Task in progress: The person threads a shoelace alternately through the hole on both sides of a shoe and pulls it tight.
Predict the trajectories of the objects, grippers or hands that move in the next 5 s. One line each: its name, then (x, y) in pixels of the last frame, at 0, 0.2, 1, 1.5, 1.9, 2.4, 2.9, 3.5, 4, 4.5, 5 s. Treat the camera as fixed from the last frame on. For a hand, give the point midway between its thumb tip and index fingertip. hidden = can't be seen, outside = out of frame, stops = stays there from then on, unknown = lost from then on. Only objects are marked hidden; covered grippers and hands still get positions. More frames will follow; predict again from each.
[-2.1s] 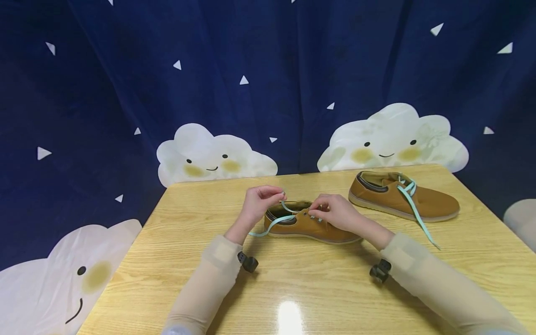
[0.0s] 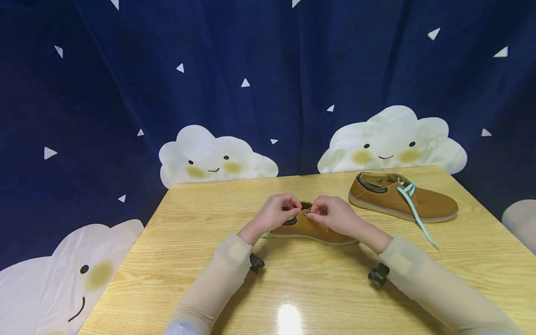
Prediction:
light blue shoelace: (304, 213) (308, 215) (319, 222) (320, 222) (315, 223) (312, 219) (308, 217) (295, 214) (292, 212) (293, 209) (307, 216)
left hand: (304, 210) (305, 212) (304, 216) (304, 216) (297, 217) (287, 213) (268, 217) (247, 208) (234, 195) (236, 179) (275, 189)
right hand: (313, 217) (317, 218) (357, 243) (368, 247) (359, 243) (340, 217) (322, 205) (313, 207) stops

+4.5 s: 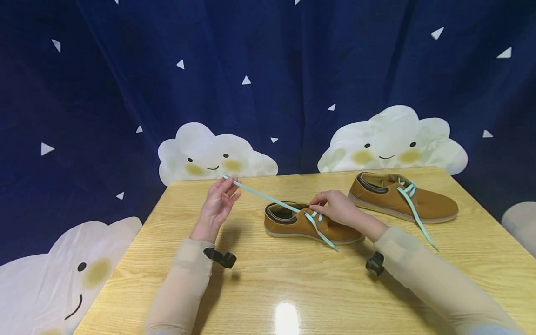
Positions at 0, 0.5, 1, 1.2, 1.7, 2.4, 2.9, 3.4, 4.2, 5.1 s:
light blue shoelace: (293, 208) (307, 216) (311, 218) (312, 218) (313, 218) (312, 218) (311, 218) (312, 219) (316, 212) (317, 212)
left hand: (236, 178) (275, 188) (292, 205) (296, 207) (302, 210) (305, 209) (306, 209) (305, 208) (306, 203) (307, 203)
right hand: (312, 207) (312, 206) (312, 205) (313, 206) (313, 206) (314, 202) (312, 200) (316, 202) (362, 191) (389, 188)

